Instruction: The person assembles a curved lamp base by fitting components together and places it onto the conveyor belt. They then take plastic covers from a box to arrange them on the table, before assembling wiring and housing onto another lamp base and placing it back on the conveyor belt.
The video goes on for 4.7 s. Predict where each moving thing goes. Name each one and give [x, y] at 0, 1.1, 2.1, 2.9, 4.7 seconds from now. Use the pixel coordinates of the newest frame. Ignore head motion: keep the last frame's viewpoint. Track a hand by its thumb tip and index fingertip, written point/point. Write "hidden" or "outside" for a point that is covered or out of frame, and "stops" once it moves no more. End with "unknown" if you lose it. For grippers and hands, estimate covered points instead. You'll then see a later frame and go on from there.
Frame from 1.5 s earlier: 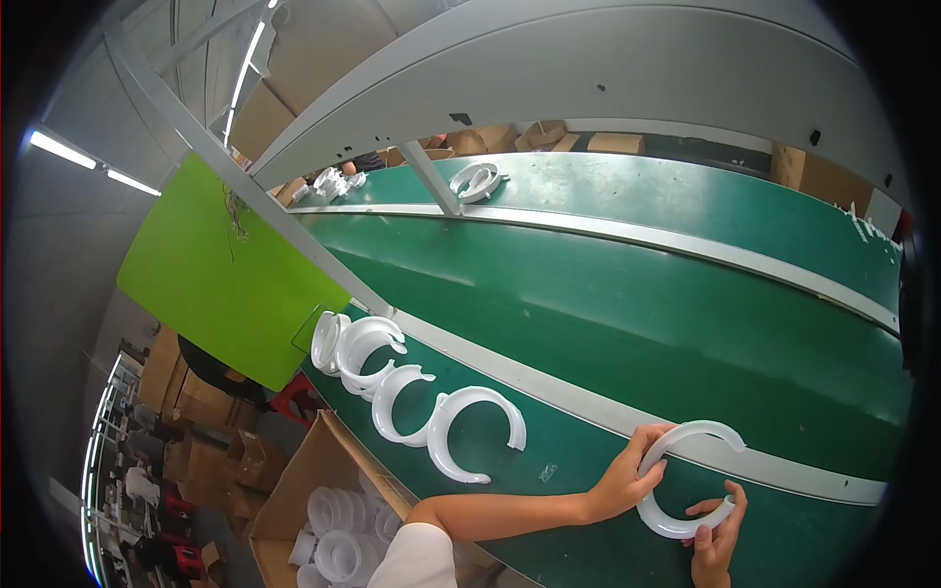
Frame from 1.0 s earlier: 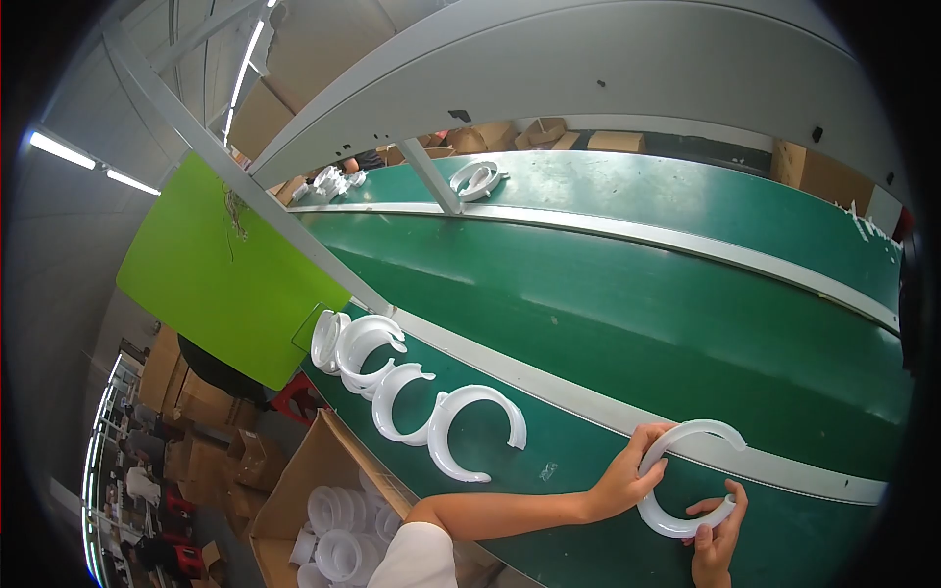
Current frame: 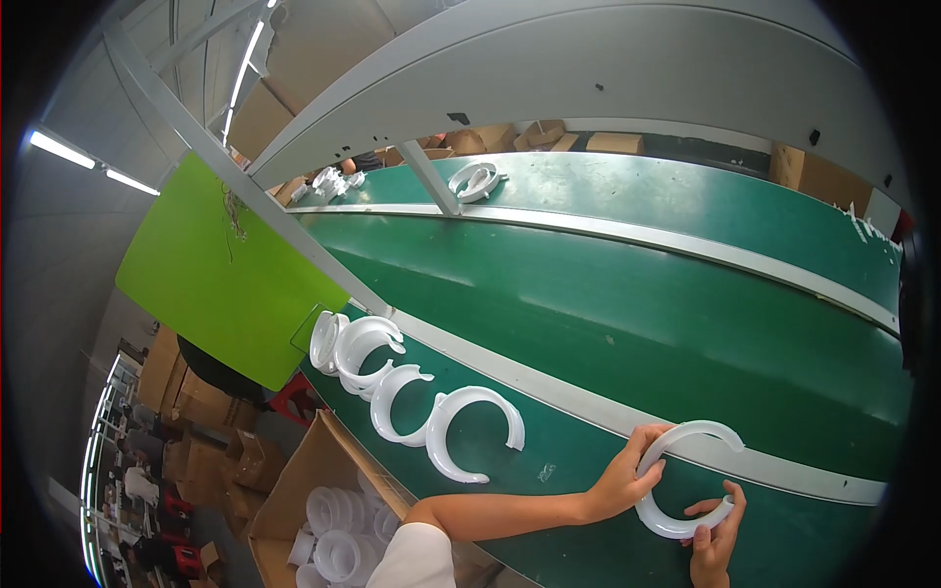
white translucent C-shaped cover: [645, 503] [644, 500] [664, 434] [638, 491] hidden
left hand: [660, 463]/[668, 438] [662, 464]/[666, 435] [747, 493]/[785, 325] [760, 484]/[797, 357] unknown

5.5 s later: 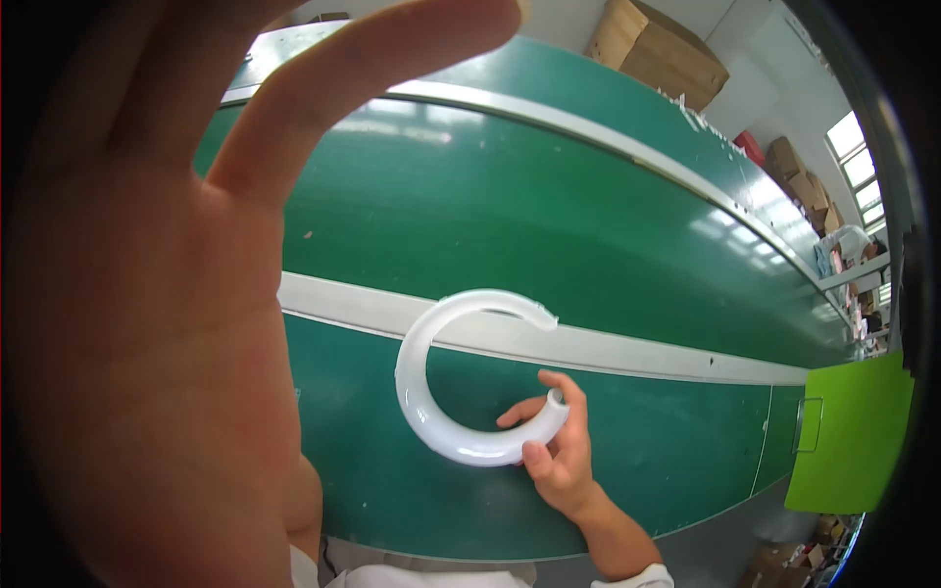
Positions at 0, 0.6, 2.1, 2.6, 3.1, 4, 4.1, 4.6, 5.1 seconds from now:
left hand: [578, 475]/[641, 240] [463, 290]/[479, 246] [406, 323]/[420, 331] [416, 324]/[427, 332] stops
right hand: [517, 444]/[546, 372] [522, 438]/[545, 374] [551, 422]/[544, 387] [559, 411]/[532, 397] stops

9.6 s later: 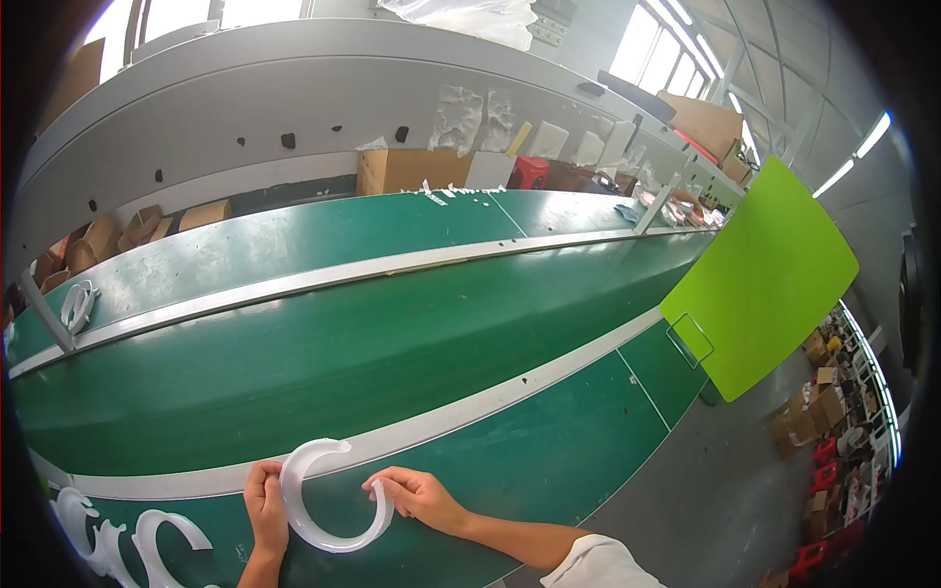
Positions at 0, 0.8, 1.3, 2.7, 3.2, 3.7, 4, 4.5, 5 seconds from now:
white translucent C-shaped cover: [294, 509] [295, 508] [296, 509] [311, 530] [312, 531] stops
left hand: [270, 476]/[283, 475] [270, 476]/[283, 473] [272, 475]/[285, 474] [291, 475]/[294, 475] stops

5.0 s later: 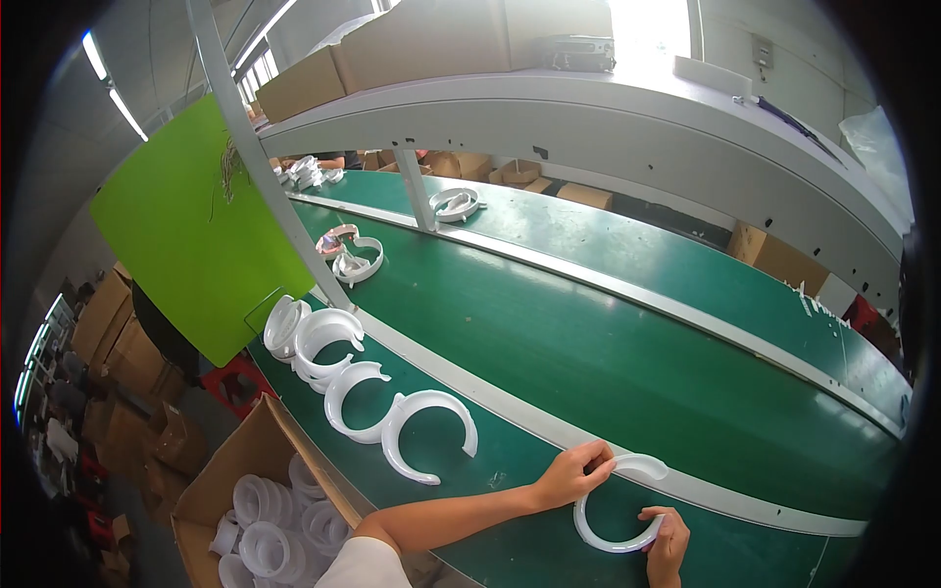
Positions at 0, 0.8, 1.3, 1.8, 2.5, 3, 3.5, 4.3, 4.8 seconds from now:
white translucent C-shaped cover: [579, 514] [580, 515] [581, 515] [581, 515] [579, 514] [653, 546] [693, 567] [697, 558] [697, 558]
pink-lit curved lamp base with battery: [337, 241] [337, 241] [337, 241] [337, 241] [337, 241] [337, 241] [337, 241] [447, 286] [517, 318]
white curved lamp housing half: [356, 263] [356, 263] [356, 263] [356, 263] [356, 263] [356, 263] [356, 263] [513, 328] [600, 379]
left hand: [613, 464]/[607, 466] [614, 464]/[608, 466] [613, 464]/[607, 466] [613, 464]/[607, 466] [614, 465]/[608, 468] [616, 478]/[610, 476] [618, 479]/[613, 476] [416, 316]/[427, 298] [485, 355]/[496, 342]
right hand: [670, 515]/[649, 512] [670, 514]/[647, 517] [671, 514]/[648, 515] [667, 515]/[646, 518] [663, 518]/[646, 517] [730, 545]/[713, 552] [733, 556]/[746, 541] [489, 371]/[491, 337] [585, 425]/[586, 413]

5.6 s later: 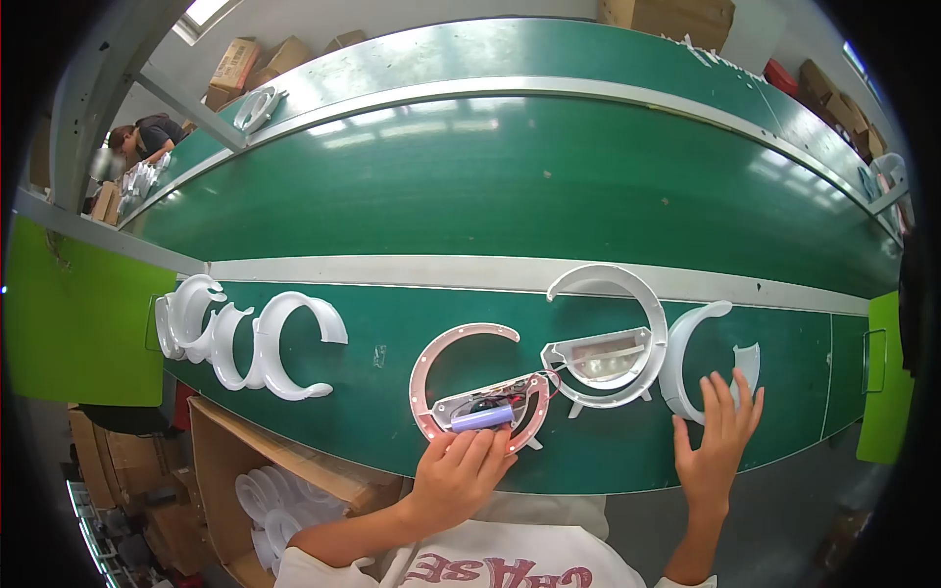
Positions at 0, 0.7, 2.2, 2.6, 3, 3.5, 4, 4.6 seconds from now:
white translucent C-shaped cover: [672, 373] [427, 506] [451, 425] [456, 416] [451, 428] [449, 436] [466, 456] [458, 458]
pink-lit curved lamp base with battery: [479, 398] [478, 400] [495, 412] [498, 401] [494, 405] [494, 416] [509, 437] [508, 432]
left hand: [506, 459]/[503, 433] [408, 464]/[409, 414] [432, 405]/[430, 385] [474, 398]/[461, 334] [480, 380]/[474, 329] [476, 405]/[478, 362] [492, 431]/[487, 378] [484, 436]/[478, 367]
right hand: [696, 416]/[700, 390] [519, 519]/[501, 514] [503, 493]/[488, 476] [514, 500]/[514, 475] [525, 464]/[565, 421] [539, 477]/[551, 430] [536, 504]/[547, 440] [552, 481]/[552, 434]

